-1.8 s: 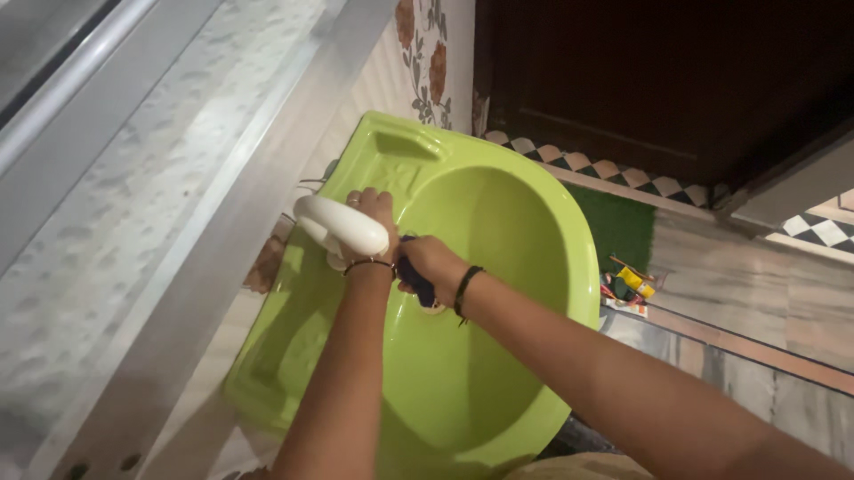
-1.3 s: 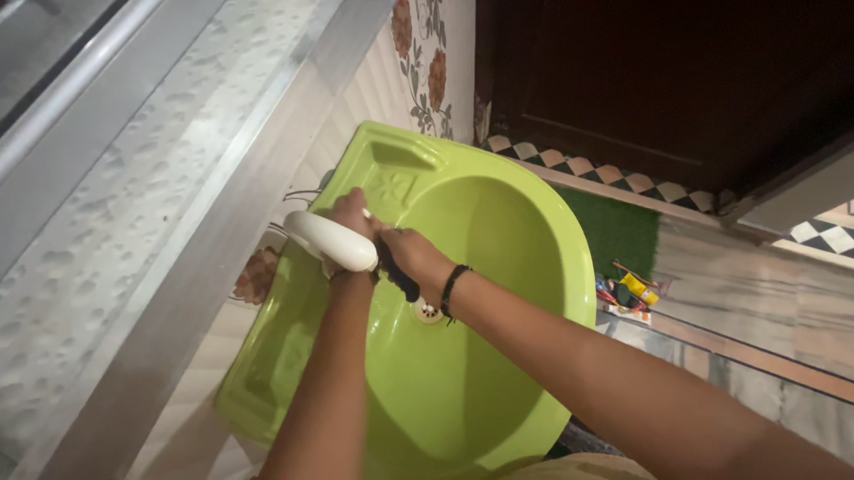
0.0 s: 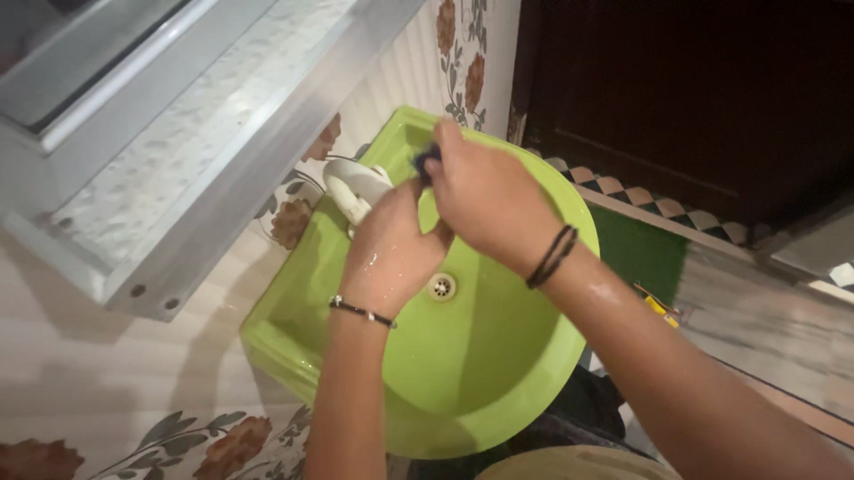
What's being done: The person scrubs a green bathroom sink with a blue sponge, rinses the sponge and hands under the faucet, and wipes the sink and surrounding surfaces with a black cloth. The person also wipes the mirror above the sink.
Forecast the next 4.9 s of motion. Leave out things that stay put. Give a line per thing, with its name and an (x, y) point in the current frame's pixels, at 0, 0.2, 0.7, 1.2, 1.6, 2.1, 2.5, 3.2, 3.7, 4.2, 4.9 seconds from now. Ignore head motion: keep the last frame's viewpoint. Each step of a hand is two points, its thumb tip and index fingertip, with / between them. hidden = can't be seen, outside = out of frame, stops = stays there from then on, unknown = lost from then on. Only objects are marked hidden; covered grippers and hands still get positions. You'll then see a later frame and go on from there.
blue scrubbing sponge: (427, 163) (382, 101) (170, 124) (221, 83) (212, 75) (201, 65) (192, 57) outside outside outside outside
left hand: (448, 220)/(426, 195) (393, 170)/(368, 138) (194, 172)/(182, 167) (213, 171)/(125, 96) (117, 173)/(135, 78) (141, 155)/(171, 78) (226, 130)/(203, 51) (320, 31)/outside (336, 21)/outside (338, 61)/(348, 64) (337, 22)/outside
right hand: (429, 162)/(443, 157) (368, 111)/(380, 88) (179, 123)/(188, 120) (221, 68)/(220, 59) (126, 193)/(131, 185) (173, 168)/(207, 157) (221, 100)/(240, 92) outside outside (306, 11)/(329, 8) outside

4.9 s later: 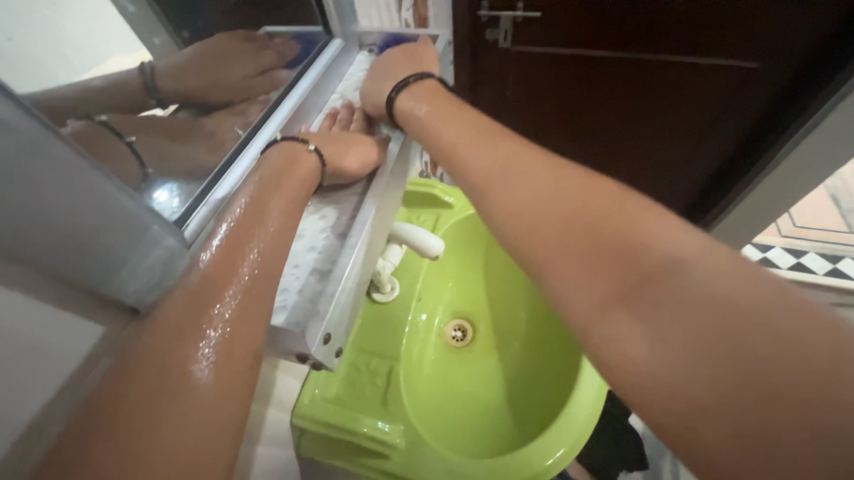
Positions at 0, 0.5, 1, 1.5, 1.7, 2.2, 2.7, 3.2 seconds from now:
blue scrubbing sponge: (395, 44) (378, 88) (354, 151) (317, 245) (313, 249) (335, 215) (370, 239) (364, 232)
left hand: (381, 137)/(358, 101) (389, 159)/(388, 129) (351, 219)/(360, 180) (311, 293)/(315, 278) (311, 313)/(307, 275) (342, 329)/(321, 239) (350, 297)/(346, 237) (357, 291)/(343, 240)
right hand: (377, 93)/(384, 91) (359, 104)/(366, 100) (345, 166)/(366, 177) (295, 255)/(325, 256) (289, 265)/(325, 262) (358, 238)/(315, 179) (381, 234)/(345, 209) (372, 214)/(369, 213)

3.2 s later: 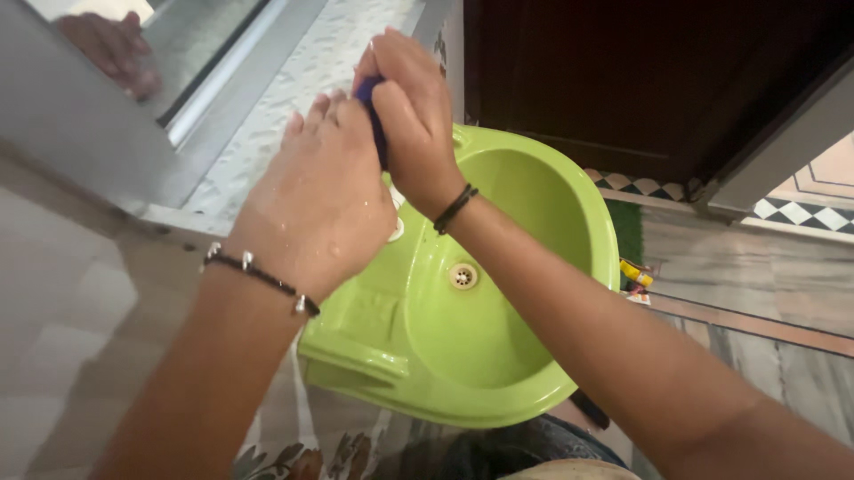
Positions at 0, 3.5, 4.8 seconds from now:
left hand: (364, 181)/(347, 127) (364, 160)/(358, 165) (320, 238)/(251, 152)

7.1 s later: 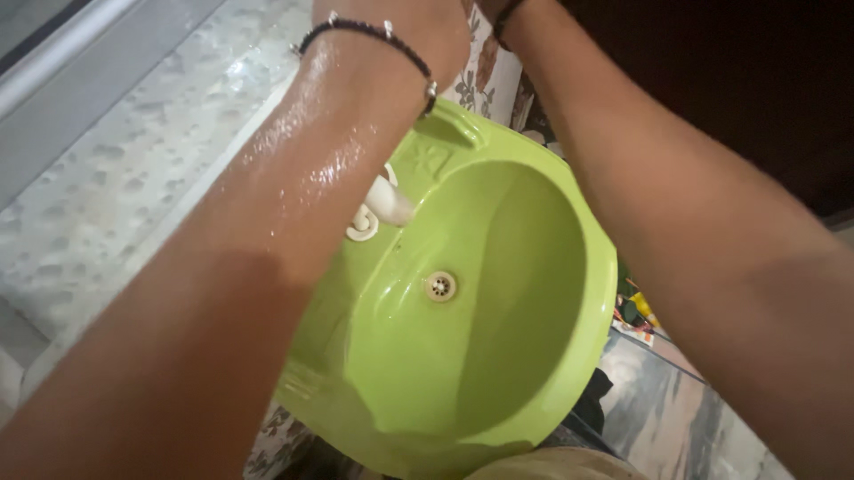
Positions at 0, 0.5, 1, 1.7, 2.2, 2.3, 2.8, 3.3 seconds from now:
blue scrubbing sponge: hidden hidden hidden (231, 142) (144, 254) (80, 291) hidden hidden
left hand: (436, 5)/(428, 16) (416, 25)/(408, 39) (347, 102)/(347, 74) (210, 249)/(198, 199) (87, 391)/(19, 329) (51, 414)/outside outside outside

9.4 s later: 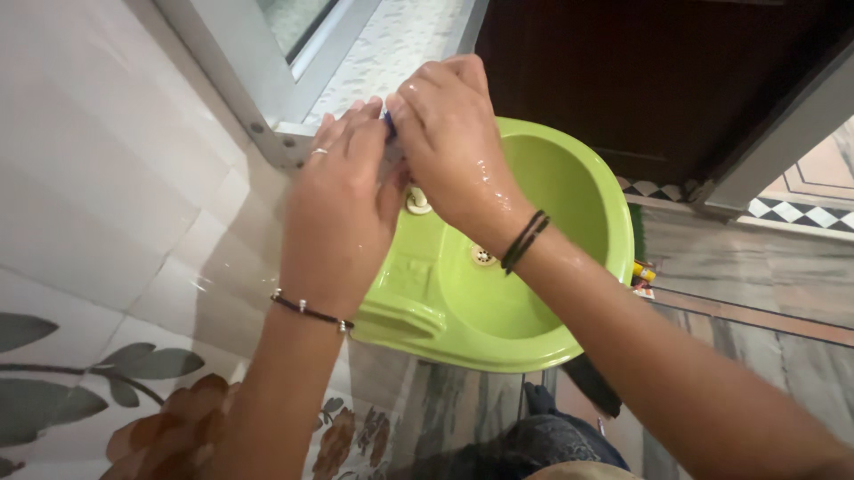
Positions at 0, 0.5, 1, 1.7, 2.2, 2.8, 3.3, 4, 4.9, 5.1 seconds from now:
blue scrubbing sponge: (390, 124) (445, 132) (497, 140) (354, 219) hidden hidden hidden (379, 158) (445, 135) (414, 126)
left hand: (402, 166)/(385, 117) (373, 174)/(327, 108) (533, 222)/(535, 167) (383, 249)/(380, 254) (334, 231)/(344, 194) (356, 244)/(349, 239) (375, 201)/(372, 184) (410, 176)/(407, 147) (477, 176)/(484, 143) (466, 173)/(461, 137)
right hand: (391, 101)/(397, 113) (345, 131)/(346, 131) (517, 132)/(497, 128) (374, 203)/(381, 189) (341, 190)/(349, 179) (354, 192)/(354, 179) (374, 162)/(359, 172) (376, 169)/(368, 174) (454, 135)/(455, 138) (417, 125)/(416, 131)

